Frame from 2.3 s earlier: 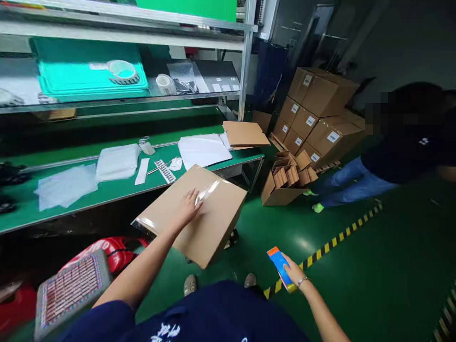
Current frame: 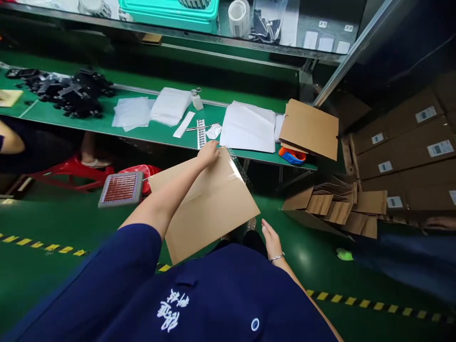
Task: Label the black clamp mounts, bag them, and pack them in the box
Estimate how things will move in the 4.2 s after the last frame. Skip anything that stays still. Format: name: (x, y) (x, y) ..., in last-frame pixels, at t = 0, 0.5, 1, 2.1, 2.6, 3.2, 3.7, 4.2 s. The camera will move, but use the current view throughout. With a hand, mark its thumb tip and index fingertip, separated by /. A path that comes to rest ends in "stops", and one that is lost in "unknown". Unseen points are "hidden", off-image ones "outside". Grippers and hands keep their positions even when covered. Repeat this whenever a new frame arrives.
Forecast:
large cardboard box: (205, 202) (211, 199) (212, 197) (214, 195) (211, 197) (184, 208) (186, 204) (184, 199)
left hand: (219, 151)/(221, 145) (231, 148)/(229, 147) (235, 145)/(231, 145) (225, 166)/(220, 155) (224, 165)/(219, 153) (167, 206)/(159, 191) (149, 203)/(138, 196) (107, 234)/(104, 229)
right hand: (263, 228)/(261, 222) (257, 208)/(256, 202) (260, 201)/(252, 202) (230, 138)/(227, 140) unknown

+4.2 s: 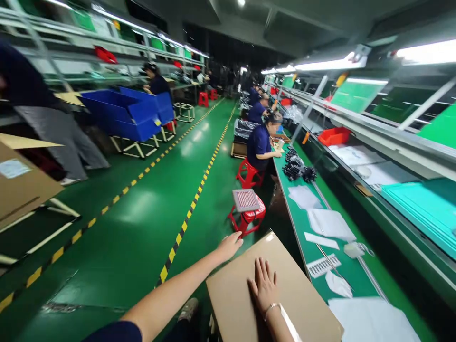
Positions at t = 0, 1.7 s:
large cardboard box: (271, 296) (256, 298)
left hand: (240, 241)/(241, 234) (231, 240)/(234, 239)
right hand: (250, 280)/(254, 262) (278, 236)/(280, 234)

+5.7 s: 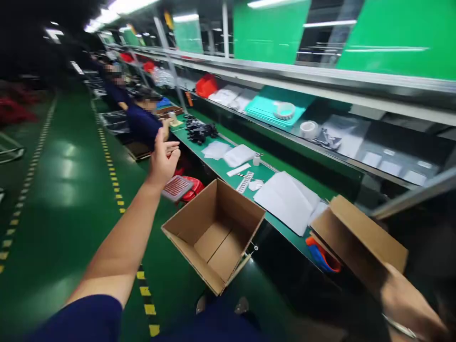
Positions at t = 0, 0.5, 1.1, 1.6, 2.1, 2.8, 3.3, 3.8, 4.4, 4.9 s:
large cardboard box: (215, 233) (188, 242) (203, 236) (216, 229) (221, 225) (221, 226) (225, 230) (208, 246) (205, 230) (205, 230)
flat cardboard insert sheet: hidden (242, 236) (215, 239) (221, 247) (225, 247) (221, 252) (220, 244) (219, 232) stops
left hand: (175, 162)/(162, 142) (169, 226)/(168, 220) (163, 233)/(165, 220) (166, 226)/(167, 218) (166, 226)/(168, 219) (167, 226)/(168, 217) (169, 227)/(169, 217) (166, 226)/(165, 220) (227, 207)/(228, 206) (253, 190)/(255, 192)

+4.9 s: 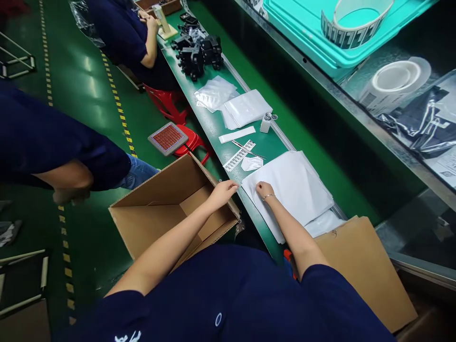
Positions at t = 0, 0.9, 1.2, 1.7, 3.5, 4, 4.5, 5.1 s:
large cardboard box: (173, 214) (173, 214) (173, 214) (173, 214) (192, 213) (197, 217) stops
white foam sheet: (289, 192) (291, 192) (289, 193) (278, 197) hidden (203, 207) (205, 207) (207, 206)
left hand: (236, 187)/(240, 188) (260, 184)/(257, 184) (255, 184)/(252, 184) (254, 183)/(250, 184) unknown
right hand: (253, 187)/(255, 186) (260, 185)/(261, 188) (263, 183)/(264, 187) (281, 182)/(280, 184) (207, 221)/(202, 213) (212, 223)/(209, 218) (216, 222)/(210, 218) (219, 223)/(212, 217)

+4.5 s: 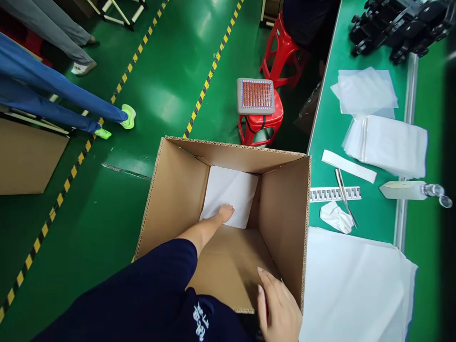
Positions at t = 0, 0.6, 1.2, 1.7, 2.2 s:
white foam sheet: (229, 197) (233, 198) (234, 198) (235, 198) (230, 208)
left hand: (236, 210)/(235, 206) (225, 197)/(221, 196) unknown

